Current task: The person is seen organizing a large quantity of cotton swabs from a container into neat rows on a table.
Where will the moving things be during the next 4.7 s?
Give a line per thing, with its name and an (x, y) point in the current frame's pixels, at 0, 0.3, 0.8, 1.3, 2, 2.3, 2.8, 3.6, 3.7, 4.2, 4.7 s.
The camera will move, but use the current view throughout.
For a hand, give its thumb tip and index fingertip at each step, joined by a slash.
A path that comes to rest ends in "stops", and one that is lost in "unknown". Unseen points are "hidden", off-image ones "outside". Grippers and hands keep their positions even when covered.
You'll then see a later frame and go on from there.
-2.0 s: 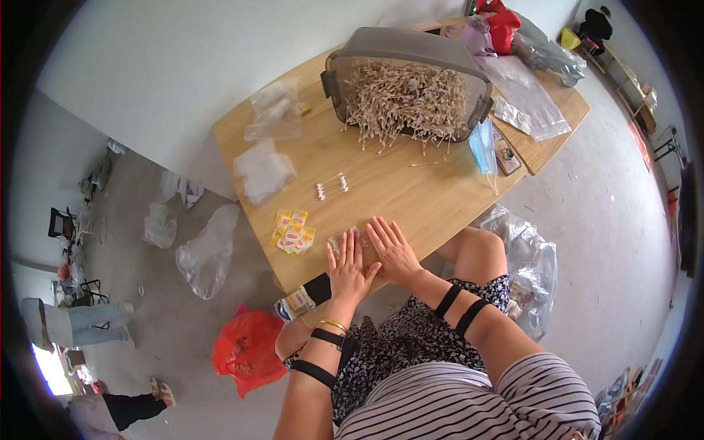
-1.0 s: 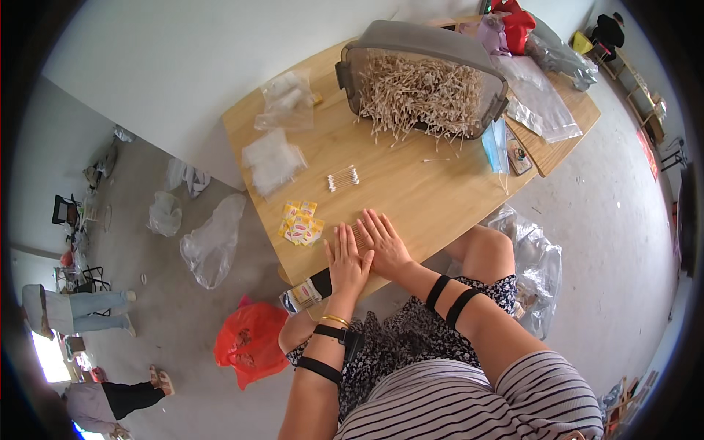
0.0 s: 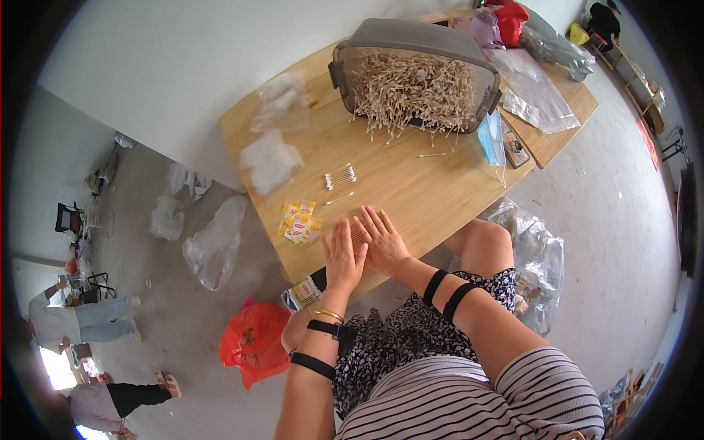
row of cotton swabs: (356, 231) (354, 234) (327, 278) (325, 280) (318, 283) hidden hidden hidden hidden hidden hidden
left hand: (365, 246)/(348, 221) (283, 281)/(266, 277) (285, 282)/(299, 285) (288, 281)/(301, 283) (291, 280)/(301, 282) (288, 281)/(300, 281) (294, 290)/(294, 289) (295, 293)/(302, 285) (294, 295)/(301, 286) (273, 301)/(270, 299) (333, 282)/(327, 274)
right hand: (356, 252)/(357, 215) (356, 256)/(358, 217) (333, 294)/(330, 260) (328, 299)/(325, 263) (322, 304)/(322, 264) (325, 302)/(321, 264) (346, 273)/(340, 253) (345, 294)/(334, 281) (343, 295)/(334, 283) (347, 194)/(347, 191) (348, 177)/(341, 171)

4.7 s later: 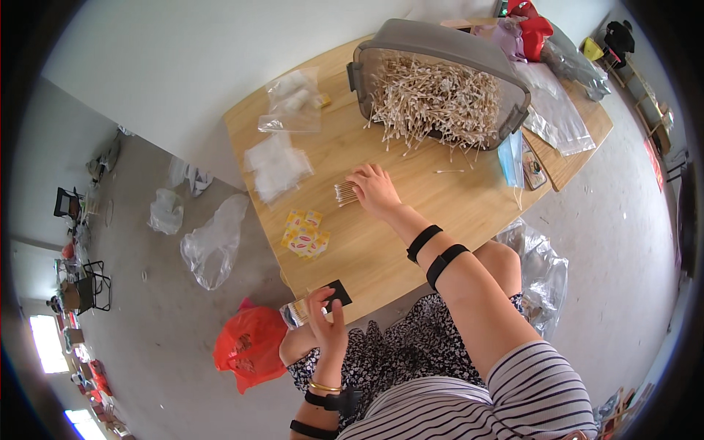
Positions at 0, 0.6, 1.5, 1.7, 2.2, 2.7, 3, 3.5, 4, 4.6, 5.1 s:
row of cotton swabs: (348, 192) (368, 238) (368, 232) (369, 233) (373, 236) (372, 237) (372, 237) (370, 237) (372, 241) (365, 242) (354, 243)
single cotton swab: (450, 170) (450, 170) hidden hidden hidden (380, 216) (385, 215) hidden hidden hidden hidden
left hand: (336, 300)/(330, 292) (381, 255)/(353, 227) (381, 256)/(357, 228) unknown
right hand: (356, 187)/(349, 180) (375, 230)/(362, 221) (364, 215)/(362, 213) (369, 215)/(364, 215) (390, 173)/(390, 172) (392, 201)/(384, 199) (396, 212)/(393, 210) (376, 214)/(367, 209) (393, 235)/(385, 220) (383, 266)/(387, 228) unknown

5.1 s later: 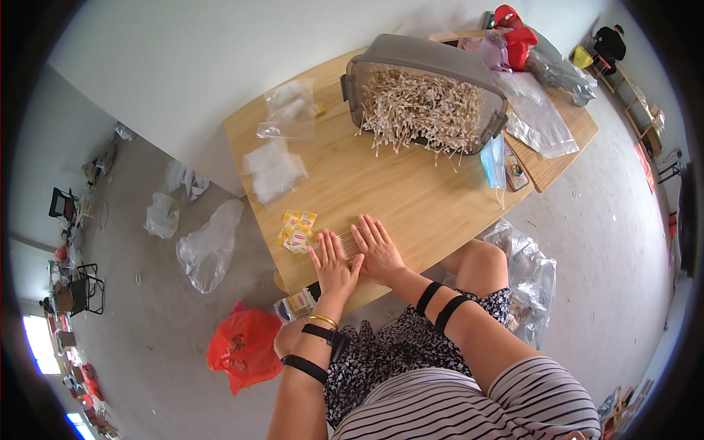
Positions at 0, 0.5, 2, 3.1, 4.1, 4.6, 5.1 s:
row of cotton swabs: (347, 242) (354, 241) (323, 289) hidden hidden hidden hidden
left hand: (360, 254)/(330, 233) (359, 238)/(342, 217) (281, 290)/(294, 293) (292, 298)/(294, 294) (297, 295)/(299, 290) (299, 294)/(304, 288) (300, 294)/(305, 289)

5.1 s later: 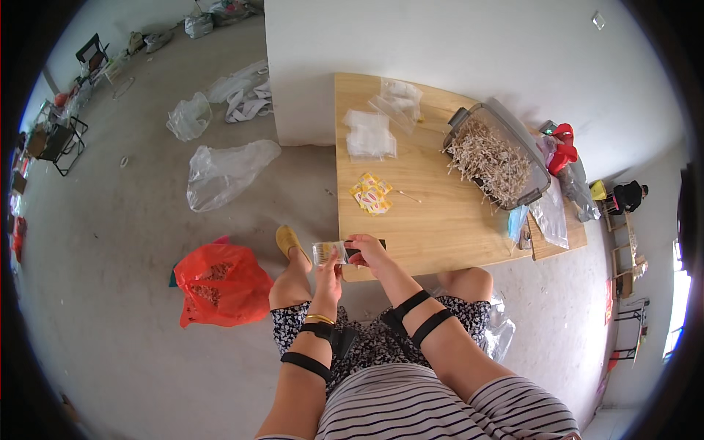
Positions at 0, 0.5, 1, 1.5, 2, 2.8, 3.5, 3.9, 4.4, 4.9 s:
small clear swab bag with yellow label: (329, 253) (284, 262) (317, 272) (388, 294) (434, 297) (450, 297) (449, 293) (449, 296) (441, 286) (416, 270)
left hand: (334, 248)/(333, 248) (279, 262)/(283, 254) (306, 288)/(299, 266) (394, 296)/(389, 287) (438, 294)/(434, 285) (444, 288)/(442, 283) (442, 290)/(443, 278) (446, 290)/(444, 284) (432, 273)/(427, 272) (413, 260)/(406, 264)
right hand: (354, 241)/(351, 237) (304, 258)/(299, 252) (338, 271)/(339, 264) (395, 297)/(395, 287) (449, 288)/(449, 280) (467, 283)/(460, 276) (463, 282)/(460, 277) (463, 288)/(460, 283) (453, 282)/(457, 274) (423, 259)/(428, 263)

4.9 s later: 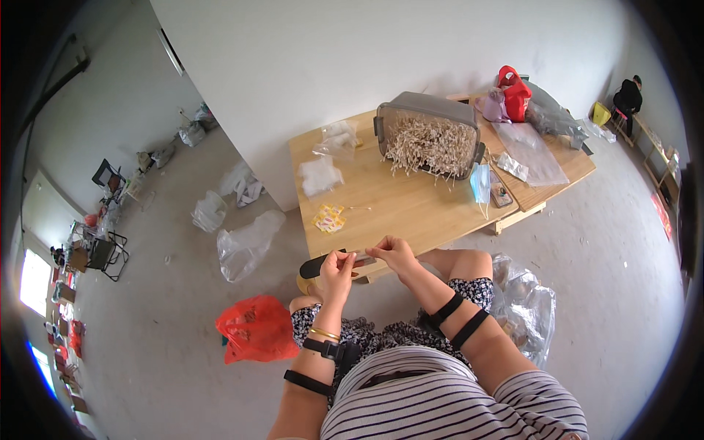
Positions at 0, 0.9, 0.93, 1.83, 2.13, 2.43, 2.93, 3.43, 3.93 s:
small clear swab bag with yellow label: (363, 261) (367, 264) (367, 264) (369, 259) (365, 251) (381, 261) (420, 255) (507, 347) hidden
left hand: (354, 252)/(351, 258) (365, 259)/(357, 263) (365, 259)/(357, 262) (373, 274)/(369, 273) (352, 257)/(352, 254) (378, 270)/(374, 258) (398, 276)/(395, 255) (356, 268)/(356, 256) (372, 279)/(371, 269)
right hand: (366, 250)/(376, 252) (371, 262)/(382, 260) (371, 262)/(382, 260) (380, 246)/(379, 246) (386, 252)/(387, 251) (386, 267)/(383, 261) (426, 258)/(420, 253) (516, 351)/(515, 356) (509, 353)/(512, 357)

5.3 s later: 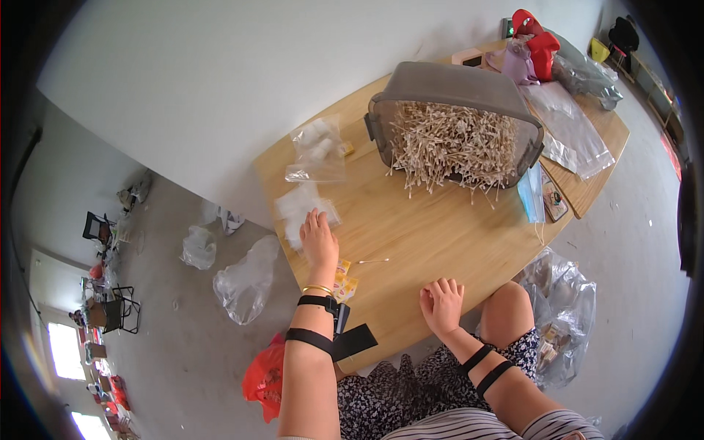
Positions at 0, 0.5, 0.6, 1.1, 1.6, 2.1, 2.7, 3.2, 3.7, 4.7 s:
small empty clear bag: hidden (316, 232) (341, 253) (387, 350) (415, 371) (402, 396) (387, 422) (379, 411) (323, 352) (342, 340)
left hand: (330, 231)/(323, 213) (325, 240)/(321, 240) (340, 269)/(335, 271) (399, 372)/(390, 372) (400, 392)/(399, 388) (403, 407)/(387, 400) (399, 431)/(378, 424) (385, 427)/(361, 417) (333, 358)/(315, 344) (353, 351)/(338, 326)
right hand: (425, 292)/(428, 292) (425, 289)/(428, 290) (422, 283)/(424, 286) (402, 353)/(409, 349) (399, 399)/(408, 390) (411, 408)/(430, 397) (393, 413)/(402, 410) (384, 400)/(394, 396) (412, 373)/(418, 375) (415, 370)/(418, 371)

